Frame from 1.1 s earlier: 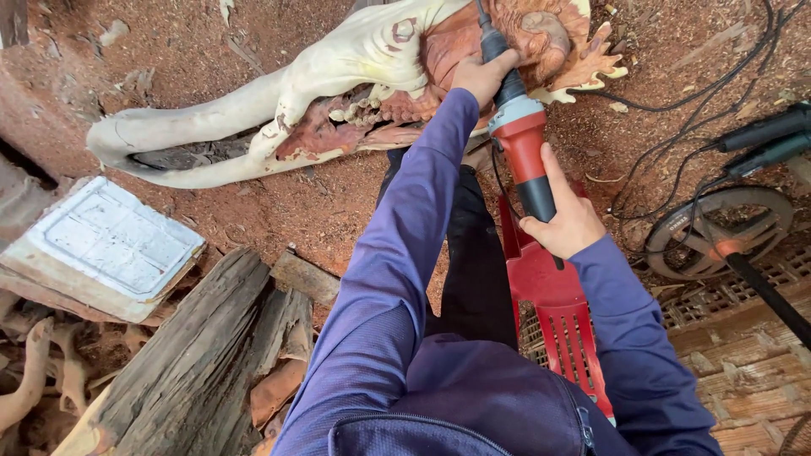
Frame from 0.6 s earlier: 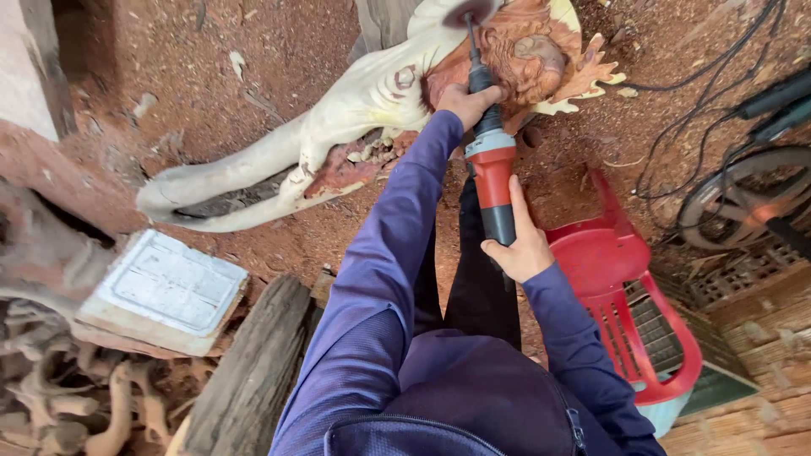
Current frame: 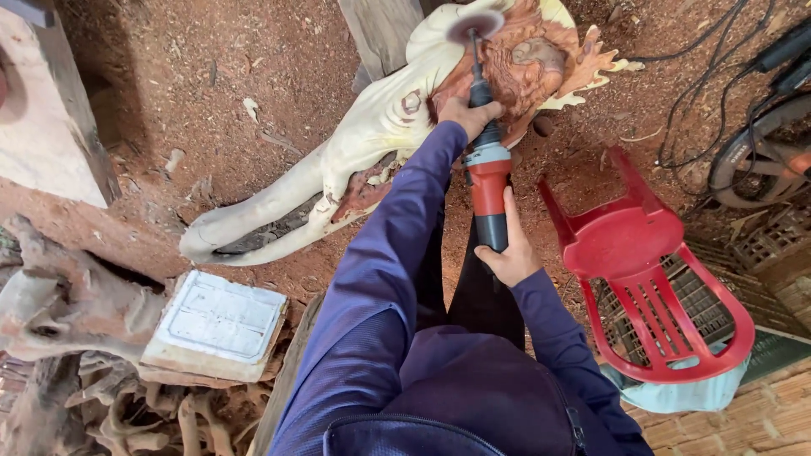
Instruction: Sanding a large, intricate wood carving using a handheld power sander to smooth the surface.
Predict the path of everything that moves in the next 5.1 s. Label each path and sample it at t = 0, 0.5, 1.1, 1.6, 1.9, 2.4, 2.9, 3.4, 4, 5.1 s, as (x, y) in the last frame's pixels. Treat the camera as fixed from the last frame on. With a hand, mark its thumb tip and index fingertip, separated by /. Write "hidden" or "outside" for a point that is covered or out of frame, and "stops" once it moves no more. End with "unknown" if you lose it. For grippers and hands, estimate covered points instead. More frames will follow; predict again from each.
red and black power sander: (488, 162) (467, 178) (453, 205) (483, 233) (502, 225) (518, 220) (510, 223) (511, 232) (500, 230) (508, 200)
left hand: (505, 109)/(491, 110) (472, 121)/(465, 131) (442, 155)/(444, 163) (483, 180)/(477, 184) (505, 184)/(490, 184) (511, 180)/(500, 181) (509, 184)/(495, 185) (510, 195)/(496, 196) (504, 188)/(492, 191) (511, 150)/(500, 153)
right hand: (471, 243)/(504, 183) (484, 266)/(489, 194) (489, 289)/(476, 226) (504, 320)/(505, 254) (516, 303)/(526, 242) (549, 291)/(544, 232) (531, 296)/(534, 236) (528, 303)/(532, 247) (505, 303)/(518, 248) (518, 288)/(532, 219)

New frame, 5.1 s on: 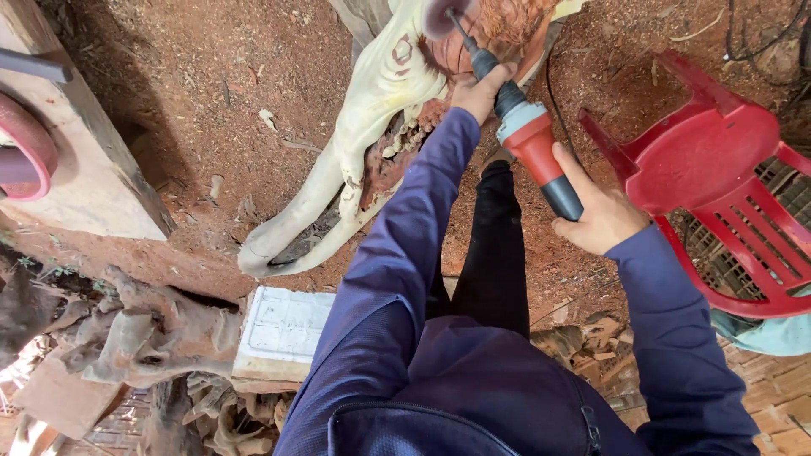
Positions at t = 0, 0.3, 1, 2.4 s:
red and black power sander: (525, 127) (513, 125) (530, 85) (608, 51)
left hand: (515, 67)/(507, 79) (513, 65)/(504, 72) (537, 18)/(529, 33) outside/(575, 17)
right hand: (556, 225)/(558, 141) (527, 224)/(542, 146) (533, 194)/(560, 108) (637, 164)/(654, 71)

